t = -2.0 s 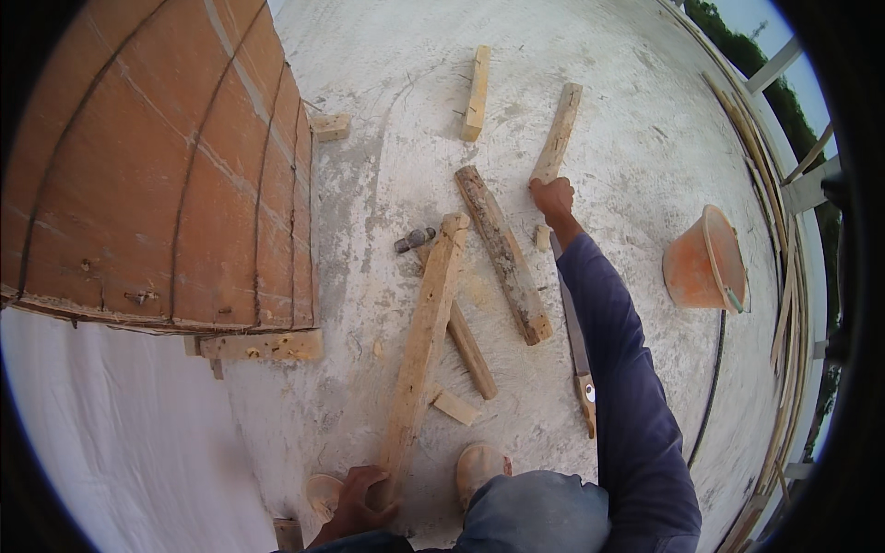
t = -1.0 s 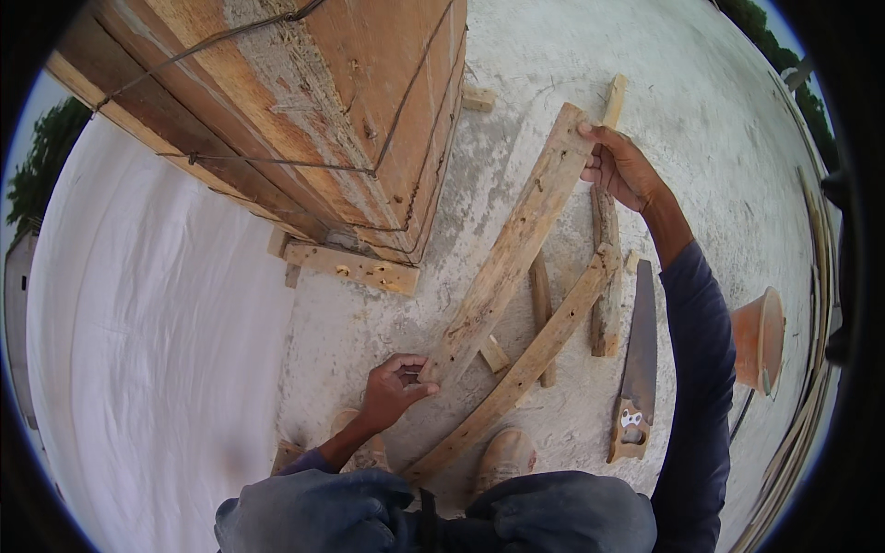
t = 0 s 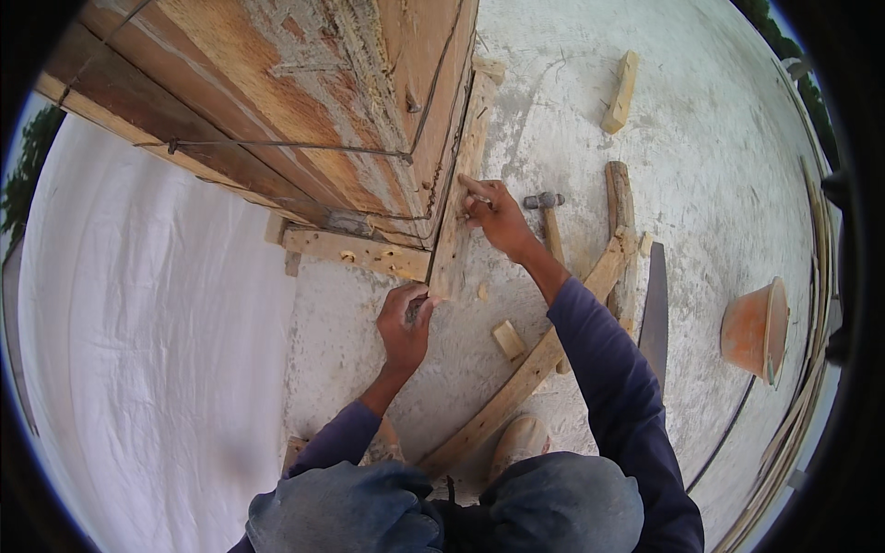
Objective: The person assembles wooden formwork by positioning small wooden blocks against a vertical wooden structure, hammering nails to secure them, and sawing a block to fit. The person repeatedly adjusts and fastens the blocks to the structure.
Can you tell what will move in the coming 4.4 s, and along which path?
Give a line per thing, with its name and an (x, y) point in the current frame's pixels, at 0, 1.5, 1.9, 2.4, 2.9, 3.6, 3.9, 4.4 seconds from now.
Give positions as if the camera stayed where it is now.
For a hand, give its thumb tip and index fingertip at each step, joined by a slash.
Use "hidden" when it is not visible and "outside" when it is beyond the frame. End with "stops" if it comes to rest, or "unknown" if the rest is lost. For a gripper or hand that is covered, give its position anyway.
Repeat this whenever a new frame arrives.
pale weathered wooden plank with nails: (462, 177) (467, 171) (459, 236) (465, 174) (482, 133) (456, 158) (451, 171) (455, 158)
long tan wooden plank: (538, 362) (538, 362) (552, 353) (683, 209) (707, 241) stops
ball-peen hammer with wooden handle: (555, 249) (555, 249) (555, 249) (555, 249) (556, 211) (550, 180) (560, 199) (527, 291)
left hand: (433, 301)/(425, 288) (432, 299)/(453, 273) (442, 293)/(459, 269) (436, 305)/(449, 280) (478, 186)/(472, 184) (448, 191)/(446, 161) (440, 189)/(448, 157) (445, 174)/(453, 156)
right hand: (465, 203)/(464, 179) (548, 338)/(566, 322) (526, 364)/(561, 357) (668, 221)/(686, 218) (528, 253)/(525, 247) (497, 207)/(495, 217) (517, 224)/(512, 233) (498, 341)/(493, 344)

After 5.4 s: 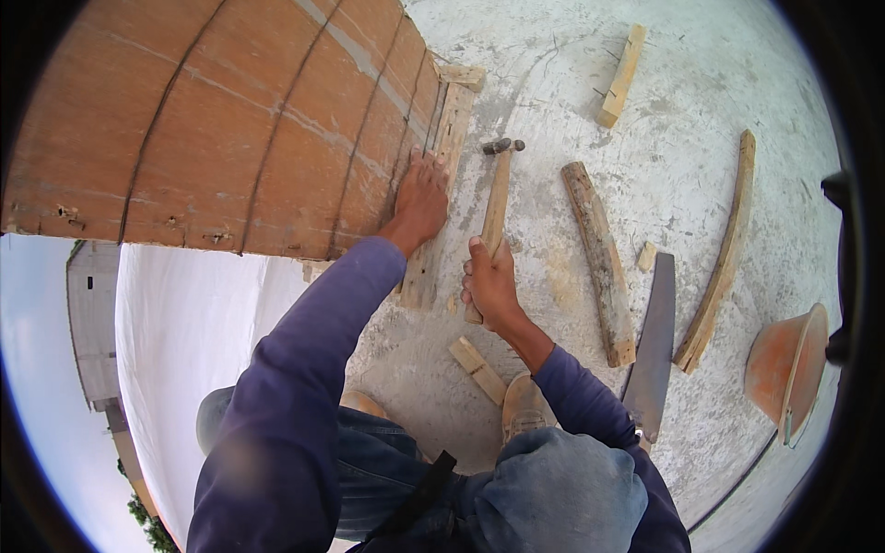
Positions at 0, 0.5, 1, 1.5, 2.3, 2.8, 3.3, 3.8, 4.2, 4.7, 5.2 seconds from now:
ball-peen hammer with wooden handle: (494, 218) (515, 271) (476, 258) (502, 179) (479, 136) (457, 70) (462, 58) (590, 96) (607, 33) (600, 40) (584, 42)
left hand: (440, 205)/(443, 170) (432, 223)/(441, 171) (428, 224)/(441, 169) (432, 220)/(442, 170) (438, 197)/(444, 171) stops
right hand: (469, 242)/(472, 251) (479, 310)/(478, 317) (458, 288)/(461, 298) (494, 247)/(508, 231) (507, 206)/(524, 199) (551, 183)/(557, 182) (576, 170)/(571, 168) (606, 161)/(596, 162) (606, 147)/(596, 157) (597, 142)/(590, 152) (574, 139)/(575, 147)

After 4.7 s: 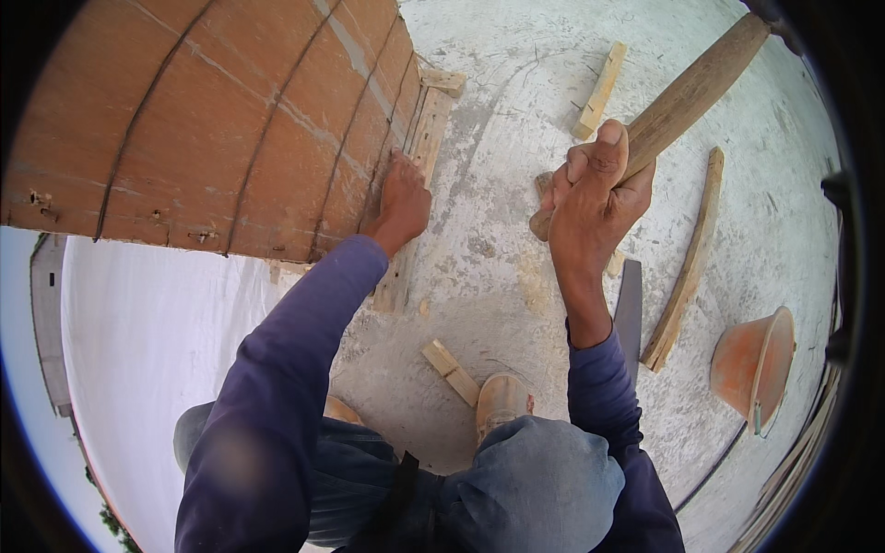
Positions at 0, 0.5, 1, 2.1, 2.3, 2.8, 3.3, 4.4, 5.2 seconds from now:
pale weathered wooden plank with nails: (425, 166) (423, 169) (425, 162) (407, 205) stops
ball-peen hammer with wooden handle: (678, 108) (662, 93) (540, 213) (475, 295) (453, 295) (612, 299) (634, 289) (528, 293) (597, 221)
left hand: (414, 198)/(413, 181) (413, 199)/(415, 181) (422, 201)/(424, 176) (406, 308)/(371, 300) (405, 307)/(375, 300) (406, 304)/(367, 297) stops
right hand: (584, 156)/(573, 164) (562, 152)/(559, 159) (518, 265)/(524, 276) (454, 321)/(453, 333) (443, 324)/(446, 334) (508, 347)/(513, 329) (516, 333)/(514, 329) (495, 338)/(497, 332) (537, 301)/(530, 300)

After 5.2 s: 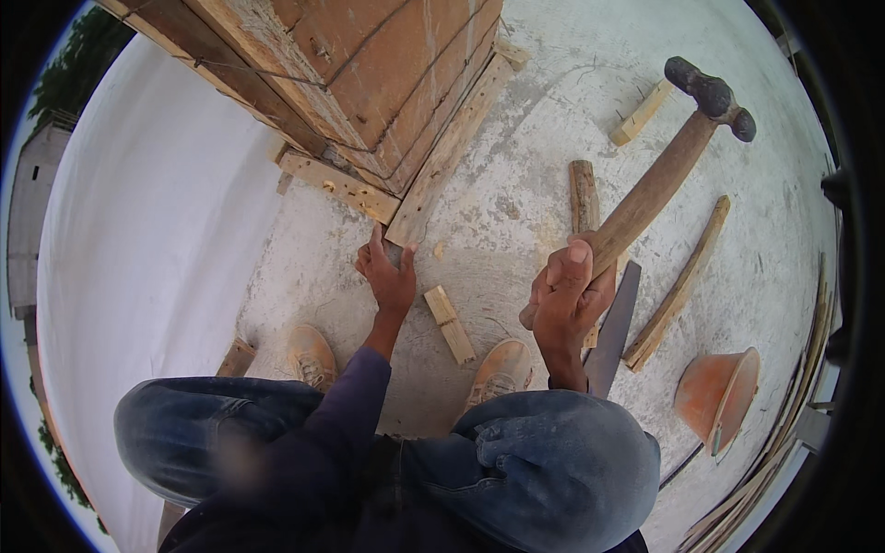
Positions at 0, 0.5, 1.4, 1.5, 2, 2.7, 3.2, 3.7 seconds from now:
pale weathered wooden plank with nails: (447, 152) (446, 150) (447, 150) (448, 151) (454, 144) (453, 145) (450, 144) (474, 152)
ball-peen hammer with wooden handle: (642, 202) (639, 195) (529, 189) (758, 248) (614, 189) (540, 257) (503, 245) (524, 281)
left hand: (414, 250)/(375, 227) (413, 245)/(376, 222) (411, 252)/(373, 229) (412, 250)/(375, 227) (412, 249)/(374, 226) (398, 239)/(384, 233) (390, 231)/(377, 226) (514, 255)/(509, 236)
right hand: (575, 257)/(562, 259) (567, 252)/(559, 252) (498, 258)/(506, 262) (657, 245)/(631, 228) (564, 227)/(560, 242) (513, 272)/(511, 280) (481, 260)/(483, 270) (514, 340)/(535, 326)

